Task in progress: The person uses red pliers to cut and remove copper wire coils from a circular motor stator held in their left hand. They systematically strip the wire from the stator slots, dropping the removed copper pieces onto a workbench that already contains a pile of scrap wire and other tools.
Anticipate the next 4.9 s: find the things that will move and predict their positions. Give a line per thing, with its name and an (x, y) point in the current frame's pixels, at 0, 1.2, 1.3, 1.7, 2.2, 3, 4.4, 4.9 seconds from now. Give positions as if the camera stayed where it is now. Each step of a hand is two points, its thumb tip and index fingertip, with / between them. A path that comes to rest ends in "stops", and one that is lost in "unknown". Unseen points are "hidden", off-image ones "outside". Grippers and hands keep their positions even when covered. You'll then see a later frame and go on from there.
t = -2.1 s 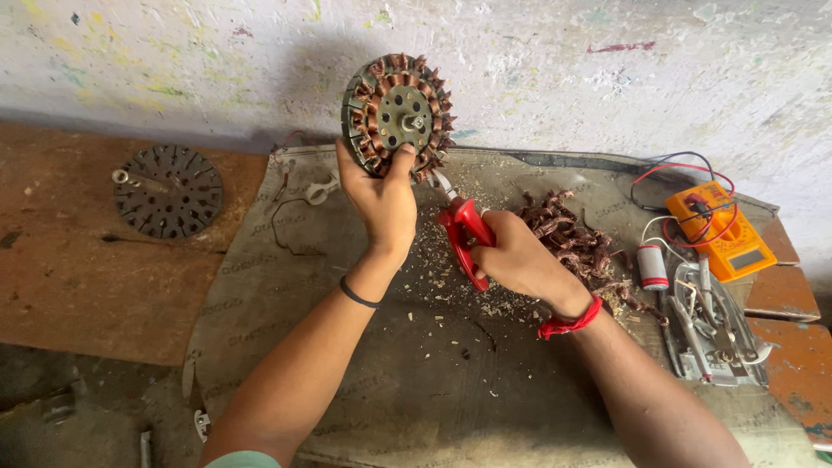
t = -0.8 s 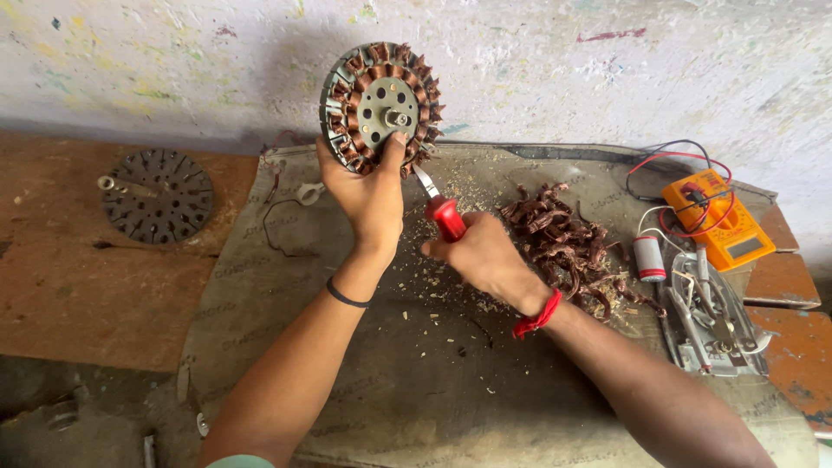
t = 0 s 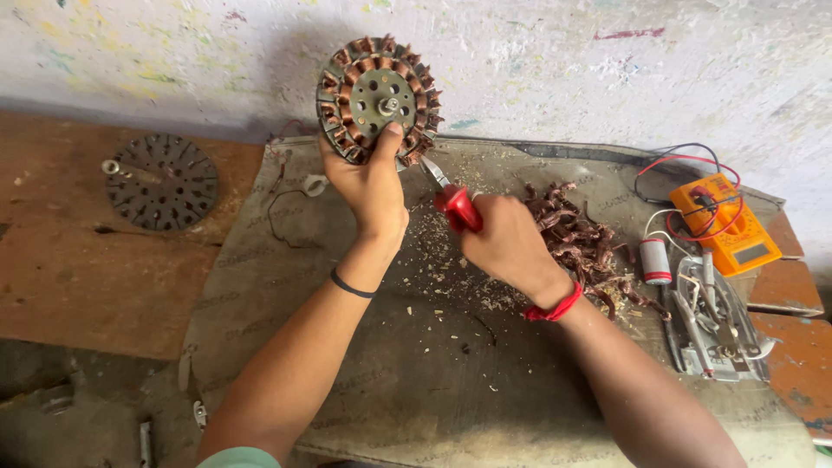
round motor stator with copper coils: (378, 103) (405, 109) (399, 105) (395, 102) (389, 105) (401, 112) (374, 117) (399, 113)
left hand: (396, 125)/(355, 106) (417, 133)/(385, 118) (413, 132)/(380, 117) (409, 128)/(371, 109) (406, 130)/(361, 110) (416, 135)/(381, 117) (390, 137)/(350, 119) (413, 138)/(379, 120)
right hand: (468, 224)/(476, 234) (439, 241)/(459, 253) (429, 241)/(462, 249) (474, 228)/(476, 228) (473, 226)/(485, 233) (482, 234)/(484, 243) (476, 229)/(483, 234) (471, 235)/(470, 249)

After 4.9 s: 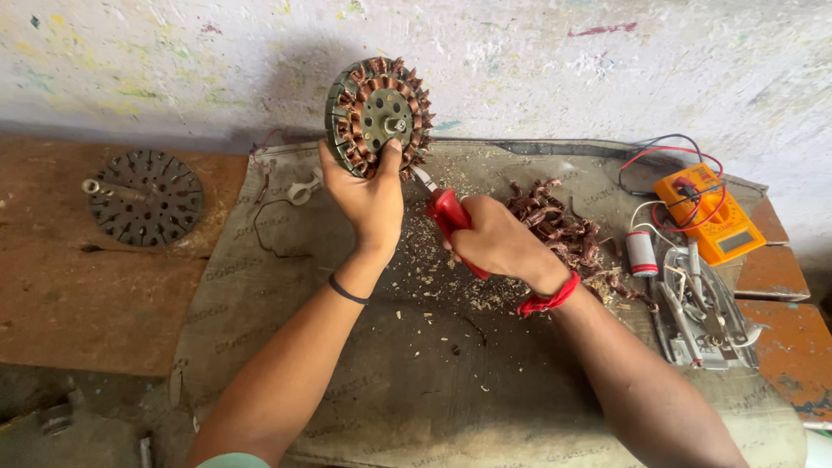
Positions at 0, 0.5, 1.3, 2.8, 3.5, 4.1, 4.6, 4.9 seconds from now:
round motor stator with copper coils: (378, 118) (374, 116) (371, 130) (409, 145) (388, 139) (353, 131) (364, 123) (362, 113)
red-handled cutting pliers: (450, 217) (444, 217) (451, 212) (462, 237) (462, 237) (443, 220) stops
left hand: (393, 142)/(358, 126) (391, 140)/(357, 132) (385, 147)/(352, 131) (413, 166)/(394, 152) (399, 162)/(370, 146) (362, 146)/(338, 132) (374, 145)/(337, 119) (375, 142)/(335, 118)
right hand: (455, 236)/(456, 249) (416, 258)/(461, 258) (451, 232)/(490, 246) (545, 148)/(555, 92) (473, 213)/(485, 193) (457, 249)/(451, 254) (457, 248)/(433, 236) (451, 248)/(439, 244)

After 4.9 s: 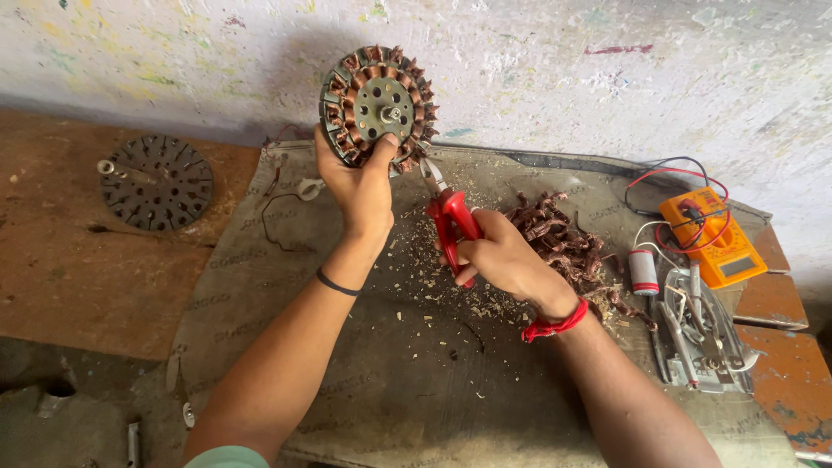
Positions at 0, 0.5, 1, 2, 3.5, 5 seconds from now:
round motor stator with copper coils: (378, 109) (387, 111) (397, 116) (400, 118) (397, 118) (385, 111)
red-handled cutting pliers: (451, 218) (449, 219) (453, 222) (466, 228) (449, 231) (454, 214)
left hand: (389, 138)/(352, 112) (399, 139)/(363, 118) (406, 143)/(370, 119) (407, 148)/(376, 121) (406, 141)/(374, 125) (398, 139)/(362, 124)
right hand: (458, 249)/(446, 245) (459, 247)/(453, 247) (423, 251)/(452, 263) (478, 260)/(457, 259) (453, 253)/(452, 265) (465, 234)/(461, 243)

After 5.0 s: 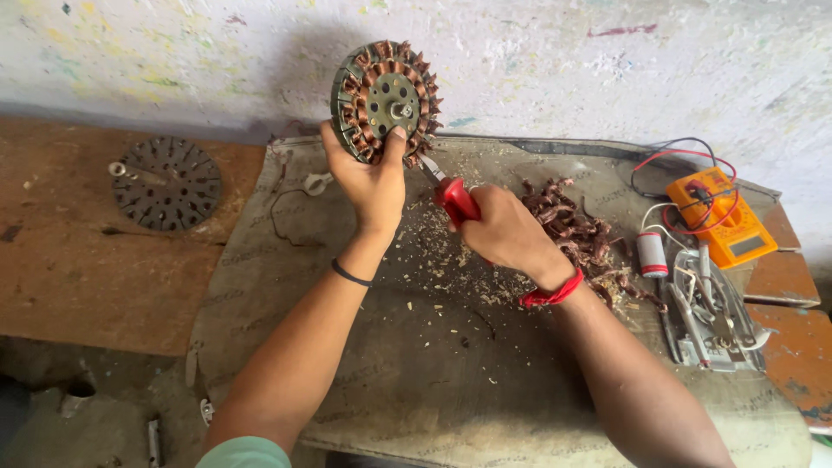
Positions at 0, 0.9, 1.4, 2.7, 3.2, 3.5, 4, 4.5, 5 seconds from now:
round motor stator with copper coils: (385, 104) (362, 108) (398, 112) (425, 150) (417, 163) stops
red-handled cutting pliers: (456, 204) (443, 195) (465, 218) (484, 243) (528, 165) (536, 157) (528, 165) (520, 175) (521, 175)
left hand: (398, 132)/(363, 117) (378, 129)/(338, 114) (410, 138)/(373, 117) (432, 156)/(408, 142) (309, 113)/(328, 129) (341, 120)/(348, 118) (345, 127)/(349, 114) (354, 143)/(350, 118) (417, 116)/(402, 112)
right hand: (468, 223)/(465, 232) (456, 205)/(461, 203) (473, 240)/(450, 234) (492, 257)/(490, 270) (521, 171)/(512, 158) (529, 169)/(518, 152) (523, 178)/(513, 156) (515, 184)/(504, 165) (515, 185)/(504, 166)

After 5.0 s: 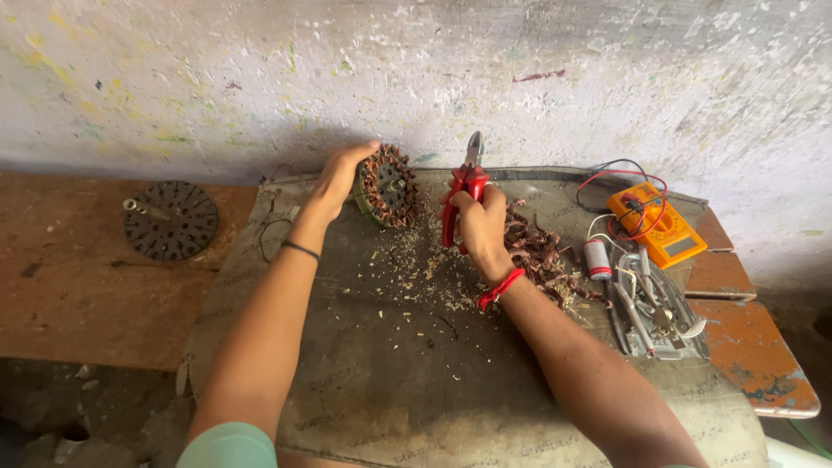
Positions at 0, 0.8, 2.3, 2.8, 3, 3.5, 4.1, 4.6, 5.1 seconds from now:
round motor stator with copper coils: (385, 186) (378, 188) (356, 145) (356, 147) (350, 148) (359, 154) (344, 146) (359, 148) (370, 157)
red-handled cutting pliers: (465, 190) (441, 204) (393, 242) (400, 240) (403, 243) (411, 242) (390, 250) (389, 251) (403, 251)
left hand: (378, 145)/(370, 146) (377, 182)/(374, 145) (326, 157)/(335, 126) (332, 157)/(318, 108) (323, 157)/(314, 107) (335, 165)/(330, 110) (307, 157)/(311, 100) (321, 161)/(336, 115) (337, 164)/(338, 115)
right hand: (460, 198)/(452, 183) (437, 222)/(425, 197) (399, 244)/(364, 245) (398, 256)/(383, 242) (407, 262)/(384, 240) (419, 256)/(403, 250) (414, 274)/(369, 262) (398, 259)/(359, 255) (385, 262)/(384, 259)

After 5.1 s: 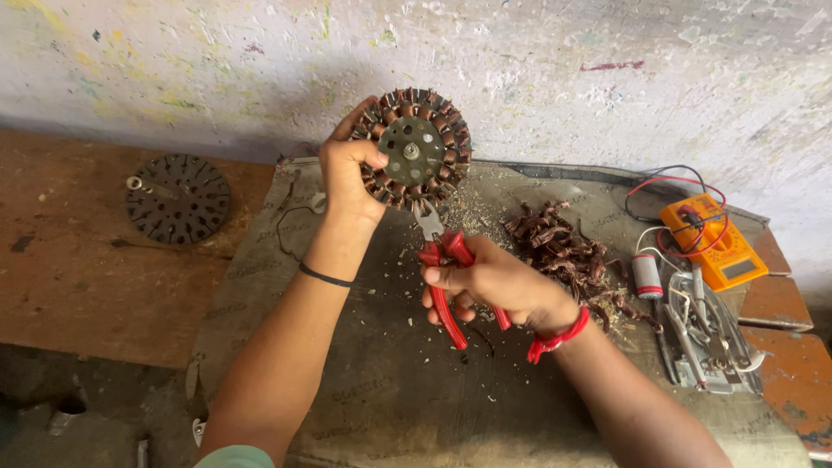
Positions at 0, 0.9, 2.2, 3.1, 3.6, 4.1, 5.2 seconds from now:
round motor stator with copper coils: (410, 148) (439, 180) (464, 239) (459, 236) (413, 200) (409, 189) (420, 191)
red-handled cutting pliers: (449, 264) (567, 176) (565, 190) (550, 177) (507, 195) (479, 268) (487, 276)
left hand: (374, 156)/(375, 96) (444, 190)/(464, 154) (472, 215)/(476, 142) (476, 205)/(455, 209) (413, 173)/(410, 166) (410, 159)/(405, 146) (415, 186)/(415, 139)
right hand: (428, 277)/(424, 271) (548, 190)/(553, 156) (567, 181)/(550, 177) (539, 200)/(526, 180) (521, 236)/(480, 195) (505, 289)/(455, 268) (502, 299)/(488, 287)

